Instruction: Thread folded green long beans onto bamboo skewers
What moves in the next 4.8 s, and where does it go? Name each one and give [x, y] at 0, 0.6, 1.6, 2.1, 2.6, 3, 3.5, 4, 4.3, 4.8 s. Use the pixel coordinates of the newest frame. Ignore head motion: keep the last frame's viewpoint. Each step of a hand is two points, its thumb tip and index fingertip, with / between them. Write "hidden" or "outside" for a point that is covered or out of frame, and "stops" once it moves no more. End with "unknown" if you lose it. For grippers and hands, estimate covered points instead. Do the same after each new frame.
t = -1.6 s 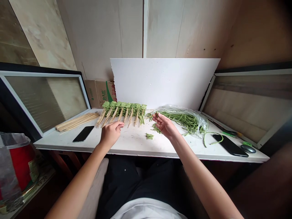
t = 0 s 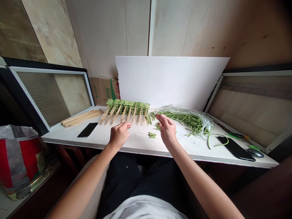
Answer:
bamboo skewer with green bean pieces: [144, 120] [144, 118] [139, 117] [143, 118] stops
short green bean piece: [160, 116] [151, 116] [145, 114] [148, 116] stops
short green bean piece: hidden hidden [152, 133] [161, 115] [161, 114] [160, 114] [158, 115] stops
left hand: [125, 128]/[131, 127] [123, 127]/[131, 125] [122, 124]/[127, 123] [124, 125]/[129, 124] [123, 126]/[129, 125] [123, 127]/[129, 126] [120, 127]/[128, 125] [118, 126]/[127, 124] [118, 127]/[127, 125] [121, 128]/[128, 127]
right hand: [160, 116]/[159, 116] [152, 120]/[153, 118] [154, 134]/[152, 134] [163, 115]/[161, 115] [163, 115]/[161, 115] [161, 114]/[159, 115] [159, 115]/[157, 116] [158, 116]/[157, 118] [158, 117]/[156, 117] [158, 117]/[156, 116]

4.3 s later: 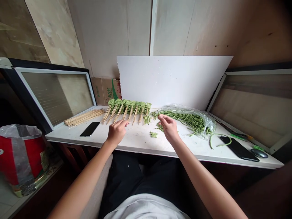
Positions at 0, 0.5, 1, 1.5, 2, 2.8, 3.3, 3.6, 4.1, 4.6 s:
short green bean piece: [159, 116] [159, 115] [157, 117] [152, 120] [148, 117] [150, 117] [153, 117] stops
short green bean piece: hidden hidden hidden hidden [153, 132] [162, 116] [161, 112] stops
left hand: [120, 126]/[129, 125] [123, 128]/[130, 127] [125, 130]/[131, 129] [127, 129]/[133, 129] [126, 127]/[130, 127] [126, 126]/[131, 126] [127, 126]/[132, 126] [127, 126]/[132, 126] [128, 126]/[132, 127] [125, 127]/[132, 127]
right hand: [160, 116]/[158, 117] [159, 116]/[158, 116] [158, 117]/[157, 119] [153, 121]/[153, 122] [154, 131]/[153, 132] [163, 116]/[161, 116] stops

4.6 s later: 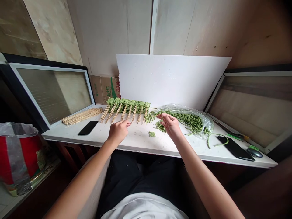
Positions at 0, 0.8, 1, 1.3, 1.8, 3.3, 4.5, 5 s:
short green bean piece: [162, 113] [159, 114] [156, 117] [153, 117] stops
right hand: [162, 114]/[161, 115] [159, 116]/[157, 117] [156, 118]/[156, 119] [154, 120]/[154, 119] [151, 121]/[152, 119] [157, 119]/[157, 121] [160, 116]/[158, 115] [159, 116]/[158, 116]

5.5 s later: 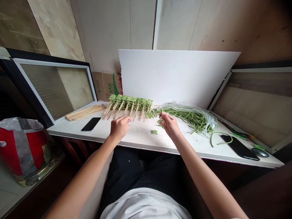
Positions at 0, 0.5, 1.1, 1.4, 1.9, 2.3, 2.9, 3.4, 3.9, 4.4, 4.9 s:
short green bean piece: [161, 113] [159, 115] [156, 115] [155, 116] [150, 109] hidden hidden hidden hidden hidden hidden
short green bean piece: hidden hidden hidden hidden [154, 130] [154, 130] [161, 116] [163, 112] [163, 112] [161, 113] [158, 116]
right hand: [162, 113]/[161, 114] [160, 114]/[159, 116] [155, 116]/[156, 117] [156, 116]/[155, 117] [152, 123]/[152, 124] [153, 130]/[154, 131] [160, 117]/[160, 117] [163, 113]/[162, 113] [164, 113]/[162, 114] [162, 113]/[160, 114] [158, 115]/[157, 115]

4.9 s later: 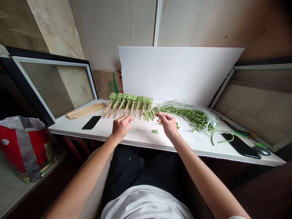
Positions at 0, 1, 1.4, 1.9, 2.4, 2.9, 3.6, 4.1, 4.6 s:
short green bean piece: [159, 114] [157, 111] [157, 111] [156, 113] stops
short green bean piece: hidden hidden hidden hidden hidden [156, 130] [164, 120] [160, 114] [159, 114]
right hand: [159, 113]/[158, 114] [158, 114]/[157, 111] [158, 114]/[157, 112] [156, 115]/[155, 116] [154, 117]/[154, 115] [153, 125]/[152, 123] [156, 120]/[157, 120] [162, 113]/[159, 115] [161, 113]/[158, 114]

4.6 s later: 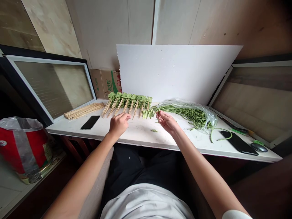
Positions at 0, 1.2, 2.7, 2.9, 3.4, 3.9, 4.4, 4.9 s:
short green bean piece: [154, 130] [154, 130] [154, 128] [154, 126] [160, 114] [161, 110] stops
right hand: [160, 112]/[157, 113] [158, 112]/[157, 113] [155, 129]/[154, 129] [155, 126]/[153, 125] [160, 115]/[159, 114] [163, 111]/[159, 111] stops

